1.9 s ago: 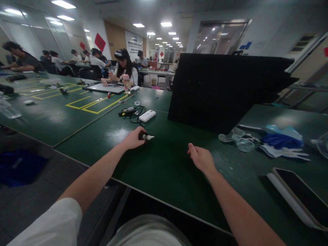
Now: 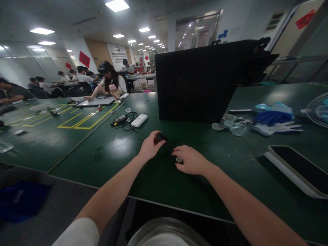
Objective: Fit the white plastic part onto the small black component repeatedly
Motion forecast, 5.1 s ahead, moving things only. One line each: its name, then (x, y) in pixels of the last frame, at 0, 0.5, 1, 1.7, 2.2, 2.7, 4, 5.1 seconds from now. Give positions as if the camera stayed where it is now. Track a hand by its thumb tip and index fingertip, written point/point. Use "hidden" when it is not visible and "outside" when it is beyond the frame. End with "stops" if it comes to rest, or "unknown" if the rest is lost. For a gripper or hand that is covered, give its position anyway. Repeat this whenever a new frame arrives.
small black housing: (161, 138) (165, 145) (169, 149) (168, 147) (168, 149) (167, 147) (126, 133) (155, 137)
white plastic part with shaft: hidden hidden hidden (185, 154) (177, 148) (176, 149) hidden hidden
small round white gear: (179, 160) (181, 157) (170, 149) (169, 147) (170, 149) (171, 148) hidden (165, 152)
left hand: (163, 141)/(159, 132) (164, 148)/(164, 138) (173, 156)/(172, 146) (169, 151)/(168, 141) (171, 153)/(170, 144) (170, 153)/(170, 143) (132, 131)/(128, 127) (152, 132)/(155, 132)
right hand: (176, 164)/(172, 155) (181, 160)/(179, 157) (176, 153)/(172, 153) (190, 158)/(192, 158) (180, 148)/(177, 149) (178, 143)/(184, 154) (181, 141)/(185, 153) (171, 153)/(173, 145)

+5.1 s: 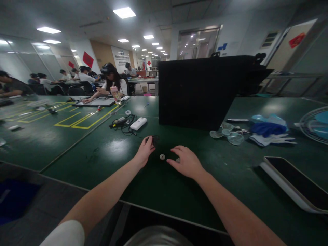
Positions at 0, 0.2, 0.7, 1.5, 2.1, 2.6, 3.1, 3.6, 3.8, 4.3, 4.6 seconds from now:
small black housing: (153, 140) (151, 138) (164, 151) (162, 149) (164, 152) (163, 153) (164, 153) (126, 143) (120, 142) (111, 135) (138, 135)
white plastic part with shaft: hidden hidden hidden hidden (182, 155) (172, 154) (173, 154) (133, 141) (126, 143) (118, 144) (118, 144)
small round white gear: (162, 156) (165, 154) (170, 149) (163, 149) (165, 152) (166, 153) (167, 154) (128, 143) (126, 145) (121, 151) hidden
left hand: (151, 136)/(154, 135) (149, 134)/(150, 135) (167, 158)/(168, 147) (162, 153)/(163, 143) (164, 156)/(165, 146) (166, 159)/(167, 149) (166, 159)/(168, 149) (130, 148)/(129, 138) (119, 145)/(122, 137) (115, 137)/(111, 132) (141, 138)/(137, 132)
right hand: (169, 158)/(171, 150) (162, 163)/(160, 156) (173, 152)/(171, 149) (187, 157)/(184, 151) (183, 156)/(182, 155) (172, 156)/(171, 155) (182, 144)/(186, 156) (179, 153)/(184, 157) (179, 149)/(184, 158) stops

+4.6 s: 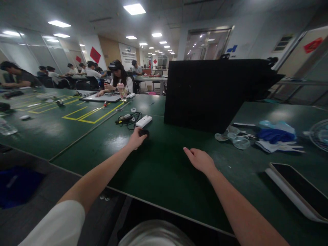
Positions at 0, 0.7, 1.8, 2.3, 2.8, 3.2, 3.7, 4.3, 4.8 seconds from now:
small black housing: (144, 133) (193, 151) (171, 155) (171, 152) (172, 154) (172, 154) (171, 155) (164, 151) (122, 142)
white plastic part with shaft: (124, 140) (124, 140) hidden (198, 175) (186, 154) (180, 157) (179, 158) (172, 154) (126, 142)
small round white gear: hidden hidden (174, 156) (172, 153) (173, 154) (174, 156) (174, 156) (166, 152) hidden
left hand: (147, 135)/(143, 130) (196, 155)/(193, 147) (175, 163)/(177, 152) (172, 157)/(172, 146) (173, 159)/(174, 149) (174, 160)/(175, 150) (174, 160)/(175, 149) (166, 157)/(167, 148) (119, 141)/(127, 137)
right hand: (185, 148)/(189, 159) (200, 138)/(198, 149) (179, 159)/(175, 159) (200, 175)/(195, 168) (182, 158)/(183, 152) (179, 161)/(178, 154) (181, 157)/(180, 159) (189, 144)/(193, 159) (186, 145)/(190, 159)

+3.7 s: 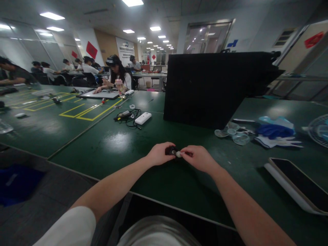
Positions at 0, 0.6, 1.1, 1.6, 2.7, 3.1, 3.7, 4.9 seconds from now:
small black housing: (171, 151) (164, 147) (121, 139) (118, 125) (161, 137) (166, 146) (168, 150) (168, 149)
white plastic part with shaft: (179, 154) (172, 150) (125, 140) (123, 139) hidden hidden hidden (190, 150)
small round white gear: (174, 152) (166, 149) hidden hidden (178, 151) hidden hidden (170, 149)
left hand: (175, 157)/(175, 146) (166, 153)/(167, 144) (119, 138)/(126, 134) (120, 125)/(116, 122) (163, 139)/(161, 131) (165, 150)/(168, 141) (171, 156)/(172, 146) (169, 153)/(170, 144)
right hand: (181, 154)/(180, 155) (189, 140)/(193, 155) (187, 141)/(190, 155) (186, 142)/(190, 155) (176, 152)/(178, 145) (179, 153)/(178, 152) (174, 151)/(171, 150) (191, 150)/(188, 149)

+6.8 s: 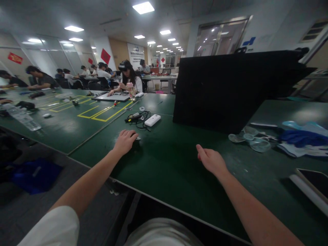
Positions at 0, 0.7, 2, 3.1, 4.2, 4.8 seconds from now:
small black housing: (135, 140) (145, 129) (178, 150) (178, 152) (166, 133) (172, 141)
white plastic part with shaft: (138, 139) hidden (196, 162) (196, 162) (196, 162) (187, 150)
small round white gear: hidden (145, 146) (193, 167) (183, 155) (168, 133) (173, 141)
left hand: (135, 139)/(140, 135) (147, 130)/(145, 128) (177, 153)/(179, 143) (181, 159)/(183, 149) (167, 136)/(164, 128) (172, 144)/(171, 136)
right hand: (197, 145)/(200, 160) (198, 145)/(201, 159) (193, 167)/(190, 158) (185, 157)/(184, 156) (184, 150)/(184, 142) (184, 152)/(186, 147)

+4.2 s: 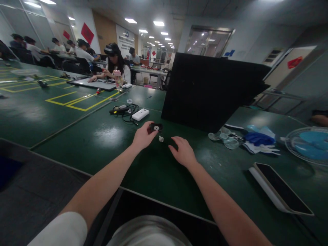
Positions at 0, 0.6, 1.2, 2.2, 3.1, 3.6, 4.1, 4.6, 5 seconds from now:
small black housing: (155, 128) (160, 137) (167, 148) (165, 148) (125, 132) (114, 126) (155, 133) (184, 143) (148, 133)
white plastic part with shaft: (161, 139) (174, 145) (176, 151) (172, 151) (130, 133) (123, 132) (123, 132) (123, 132) hidden
small round white gear: (156, 128) (161, 137) (167, 149) (168, 149) (138, 145) (123, 143) (138, 149) (154, 155) (166, 160)
left hand: (156, 131)/(154, 123) (161, 139)/(160, 131) (167, 153)/(169, 143) (168, 154)/(169, 144) (123, 137)/(131, 130) (116, 128)/(113, 121) (157, 136)/(155, 129) (188, 144)/(184, 137) (152, 134)/(148, 127)
right hand: (171, 146)/(172, 138) (171, 148)/(173, 142) (174, 153)/(175, 151) (174, 149)/(181, 158) (179, 144)/(181, 156) (181, 143)/(182, 155) (193, 138)/(191, 150) (203, 136)/(195, 145) (167, 164)/(166, 157)

